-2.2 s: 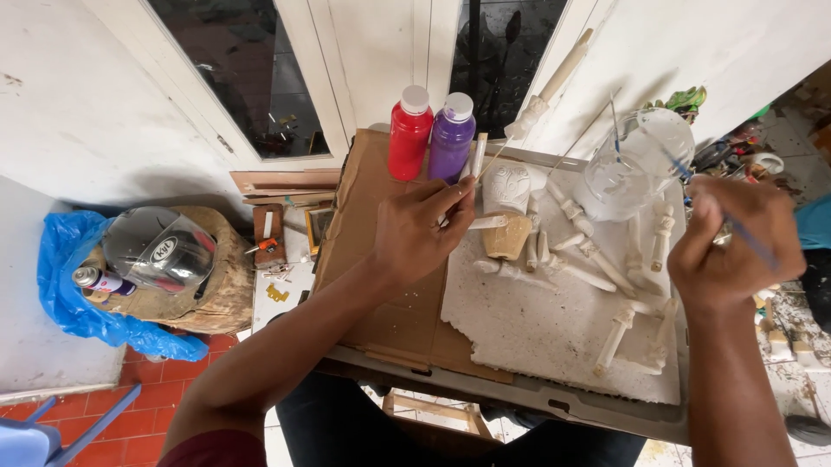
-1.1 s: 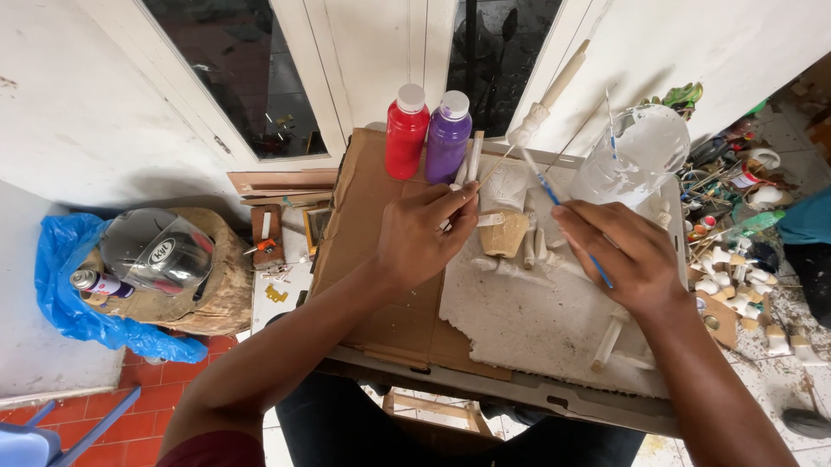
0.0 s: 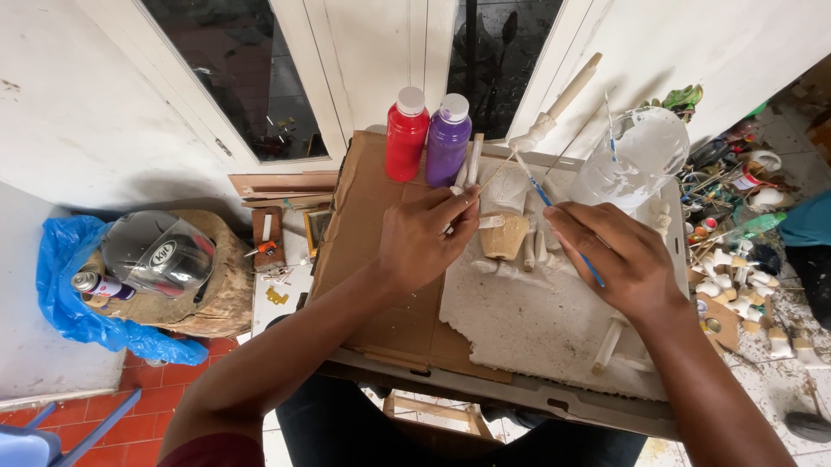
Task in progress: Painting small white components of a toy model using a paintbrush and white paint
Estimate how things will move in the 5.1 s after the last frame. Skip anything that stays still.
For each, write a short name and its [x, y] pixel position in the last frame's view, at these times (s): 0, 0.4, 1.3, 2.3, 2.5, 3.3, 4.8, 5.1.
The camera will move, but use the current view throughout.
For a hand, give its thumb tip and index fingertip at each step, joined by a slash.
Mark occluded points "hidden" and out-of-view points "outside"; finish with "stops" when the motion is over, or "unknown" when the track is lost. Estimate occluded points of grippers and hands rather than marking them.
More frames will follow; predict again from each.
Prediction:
blue-handled paintbrush: [557, 217] [558, 215] [570, 213] [577, 217] [598, 223] [617, 215] [622, 219] [628, 218]
white jointed toy limb on a thin stick: [543, 125] [550, 131] [556, 141] [560, 151] [561, 143] [560, 133] [563, 144] [566, 140]
left hand: [472, 204]/[479, 192] [475, 205]/[477, 196] [475, 205]/[477, 199] [485, 205]/[470, 221] [482, 201]/[468, 220] [474, 202]/[480, 186] stops
right hand: [552, 229]/[551, 214] [556, 225]/[553, 212] [570, 223]/[565, 212] [578, 225]/[569, 212] [603, 235]/[592, 223] [619, 229]/[610, 212] [626, 230]/[611, 214] [631, 233]/[618, 209]

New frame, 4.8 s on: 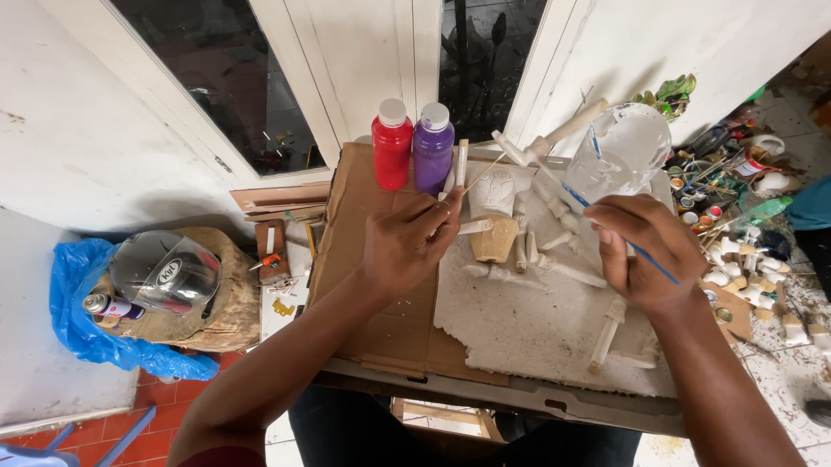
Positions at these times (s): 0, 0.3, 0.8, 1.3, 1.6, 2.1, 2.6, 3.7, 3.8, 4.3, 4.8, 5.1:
blue-handled paintbrush: [602, 218] [607, 217] [599, 215] [606, 216] [616, 221] [621, 219] [624, 222] [616, 225] [620, 229] [633, 220] [706, 158] [662, 159]
white jointed toy limb on a thin stick: [540, 147] [543, 143] [546, 151] [549, 154] [542, 150] [545, 157] [547, 151] [548, 149] [548, 151] [552, 155] [534, 129] [535, 152]
left hand: [457, 202]/[461, 198] [456, 204]/[461, 195] [456, 206]/[464, 197] [461, 207]/[469, 202] [468, 215]/[471, 200] [471, 218]/[472, 219] [469, 219]/[474, 217] [462, 211]/[470, 209] [464, 211]/[469, 209] [465, 211]/[471, 209] [464, 207]/[463, 206] [464, 212]/[465, 205]
right hand: [606, 229]/[592, 213] [610, 231]/[597, 208] [602, 227]/[587, 209] [609, 229]/[594, 210] [616, 228]/[606, 211] [628, 227]/[605, 205] [631, 227]/[608, 205] [620, 240]/[602, 215] [624, 238]/[604, 217] [640, 226]/[617, 207] [700, 154]/[696, 157] [660, 150]/[674, 186]

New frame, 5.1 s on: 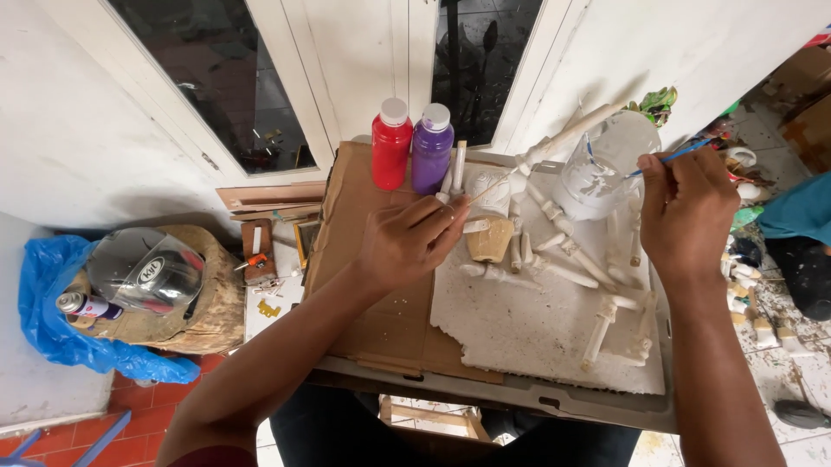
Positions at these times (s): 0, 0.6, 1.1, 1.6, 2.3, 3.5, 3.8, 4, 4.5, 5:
blue-handled paintbrush: [652, 165] [637, 221] [609, 221] [603, 206] [614, 207] [617, 210] [612, 210] [616, 215] [606, 208] [615, 211]
right hand: [650, 156]/[663, 191] [642, 225]/[626, 210] [610, 234]/[599, 211] [603, 215]/[594, 198] [617, 215]/[604, 196] [620, 211]/[604, 198] [612, 210]/[596, 197] [614, 217]/[604, 204] [602, 208]/[592, 198] [619, 214]/[604, 202]

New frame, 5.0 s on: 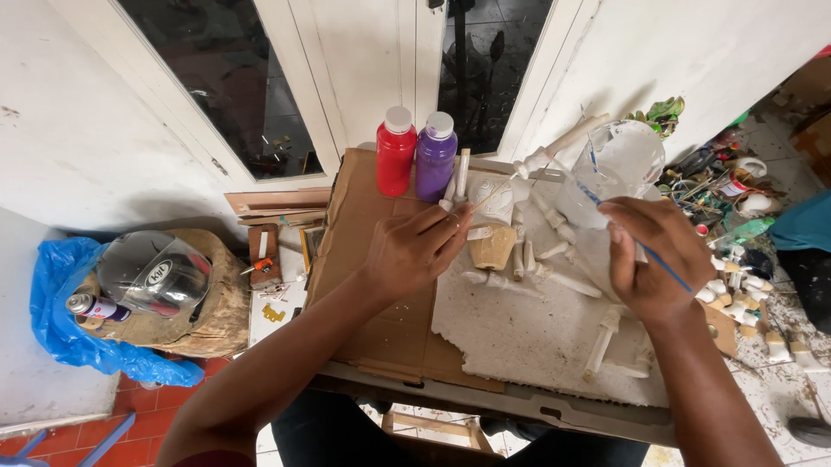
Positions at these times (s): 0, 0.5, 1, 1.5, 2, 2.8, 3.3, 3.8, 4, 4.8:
blue-handled paintbrush: [617, 221] [601, 224] [619, 225] [600, 227] [623, 222] [604, 223] [602, 222] [611, 221] [596, 220] [595, 218]
right hand: [620, 224]/[606, 211] [598, 225]/[588, 217] [618, 228]/[607, 216] [599, 232]/[590, 222] [628, 226]/[613, 213] [599, 220]/[591, 215] [602, 223]/[591, 215] [615, 228]/[606, 215] [597, 224]/[587, 213] [597, 223]/[589, 211]

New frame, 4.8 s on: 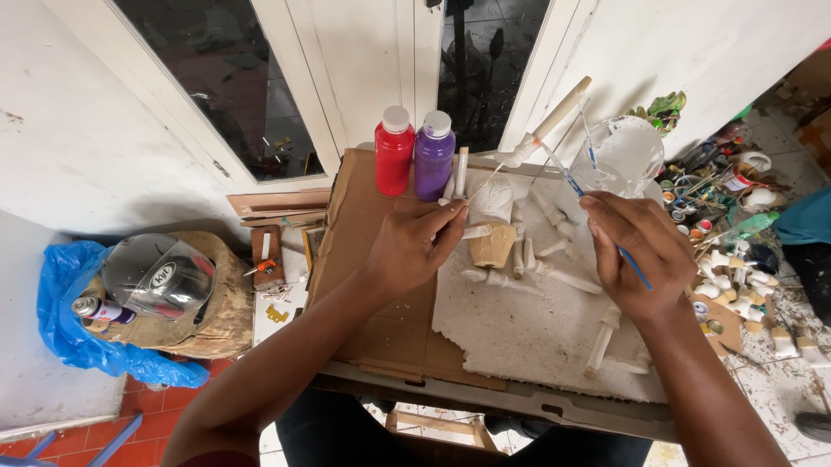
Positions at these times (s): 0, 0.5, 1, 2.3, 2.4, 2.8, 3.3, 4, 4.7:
blue-handled paintbrush: [593, 214] [595, 218] [586, 224] [587, 219] [583, 219] [592, 222] [595, 220] [672, 209] [652, 172]
right hand: [596, 219]/[587, 207] [597, 223]/[587, 214] [584, 231]/[574, 217] [590, 231]/[582, 218] [584, 227]/[577, 216] [593, 227]/[583, 216] [595, 228]/[586, 216] [677, 202]/[658, 198] [652, 163]/[663, 185]

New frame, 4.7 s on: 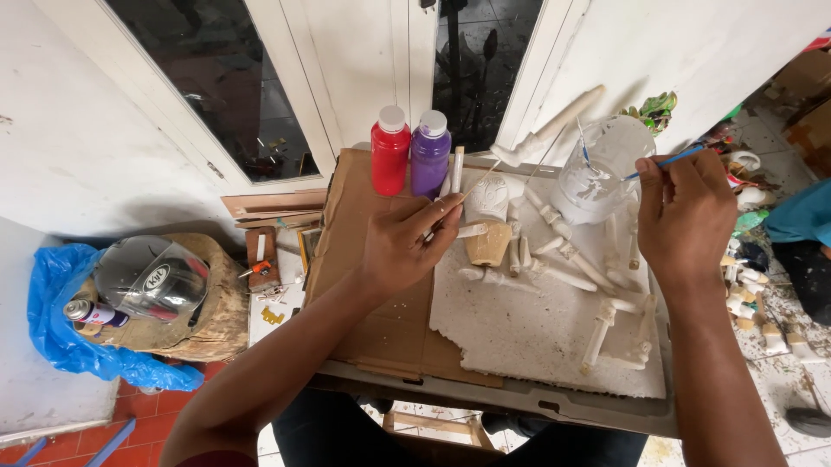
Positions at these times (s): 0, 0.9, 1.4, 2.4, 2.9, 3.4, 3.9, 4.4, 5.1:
blue-handled paintbrush: [647, 170] [633, 204] [650, 188] [644, 193] [628, 202] [678, 170] [647, 172] [699, 188] [627, 216]
left hand: [454, 211]/[457, 197] [461, 217]/[464, 201] [460, 218]/[468, 203] [461, 218]/[467, 202] [460, 219]/[465, 204] [461, 218]/[468, 205] [464, 220]/[471, 205] [465, 219]/[471, 210] [468, 223]/[472, 218]
right hand: [647, 162]/[657, 184] [629, 206]/[626, 197] [649, 194]/[643, 184] [645, 196]/[638, 189] [627, 202]/[620, 196] [685, 180]/[673, 160] [642, 165]/[645, 176] [706, 179]/[684, 176] [627, 218]/[615, 209]

